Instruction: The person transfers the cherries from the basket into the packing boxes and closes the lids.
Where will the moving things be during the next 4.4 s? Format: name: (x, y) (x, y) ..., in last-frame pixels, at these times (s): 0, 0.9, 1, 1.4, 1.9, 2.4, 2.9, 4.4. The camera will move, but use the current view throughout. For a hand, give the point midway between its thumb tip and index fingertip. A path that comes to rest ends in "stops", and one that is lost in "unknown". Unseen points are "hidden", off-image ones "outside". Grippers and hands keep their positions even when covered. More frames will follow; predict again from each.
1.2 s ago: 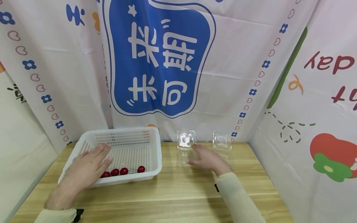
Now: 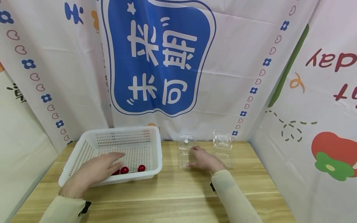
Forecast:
clear plastic clamshell box: (187, 152) (188, 153) (187, 153) (186, 155) (187, 156) (185, 159) (186, 160) (187, 160)
red cherry: (124, 170) (124, 170) (124, 170) (124, 170) (124, 170) (126, 170) (127, 165) (149, 151)
left hand: (119, 159) (122, 171) (122, 171) (123, 172) (122, 171) (123, 172) (125, 167) (147, 151)
right hand: (184, 156) (182, 158) (182, 159) (185, 159) (184, 160) (181, 163) (181, 164) (183, 166)

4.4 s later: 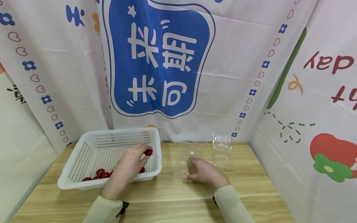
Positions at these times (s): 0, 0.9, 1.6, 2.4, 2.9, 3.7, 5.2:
red cherry: (148, 152) (170, 157) (179, 165) (180, 169) (183, 165) (188, 173) (188, 173)
left hand: (146, 153) (167, 158) (174, 165) (173, 168) (176, 168) (160, 158) (141, 169)

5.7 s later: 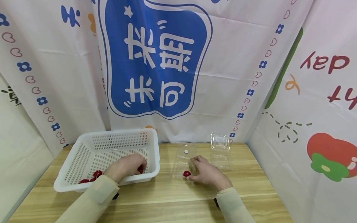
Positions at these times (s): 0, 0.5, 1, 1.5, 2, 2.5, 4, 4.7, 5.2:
red cherry: (141, 169) (143, 165) (145, 161) (148, 156) (155, 154) (163, 156) (182, 171) (180, 173) (179, 173)
left hand: (138, 173) (141, 168) (144, 164) (148, 158) (154, 156) (162, 157) (178, 172) (178, 172) (169, 164)

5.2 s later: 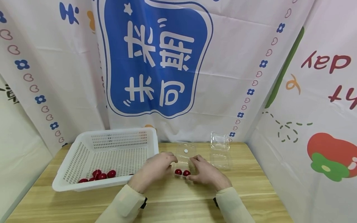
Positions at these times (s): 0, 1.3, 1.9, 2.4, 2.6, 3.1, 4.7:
red cherry: hidden hidden hidden hidden hidden (132, 171) (148, 154)
left hand: (168, 164) (146, 162) (136, 170) (131, 173) (129, 174) (130, 175) (149, 156)

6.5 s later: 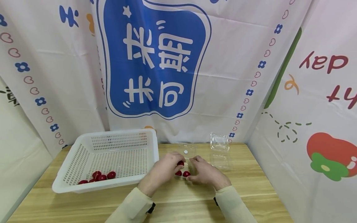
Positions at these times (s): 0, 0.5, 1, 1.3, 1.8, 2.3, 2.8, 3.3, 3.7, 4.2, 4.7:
red cherry: (181, 164) (186, 166) (188, 167) (187, 168) stops
left hand: (179, 165) (183, 167) (184, 167) (183, 167) (180, 161) (169, 158) (154, 155) (142, 157) (132, 160) (122, 162) (113, 169)

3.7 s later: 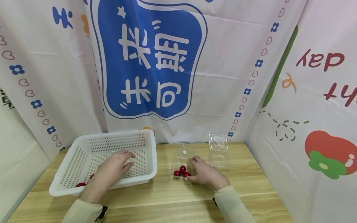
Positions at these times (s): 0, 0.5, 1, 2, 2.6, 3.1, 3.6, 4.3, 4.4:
red cherry: (109, 178) (109, 178) (109, 178) (114, 173) (124, 167) (132, 164) (140, 160) (155, 157) (157, 157)
left hand: (130, 161) (120, 164) (111, 171) (111, 175) (121, 170) (129, 168) (138, 162) (152, 158) (154, 159)

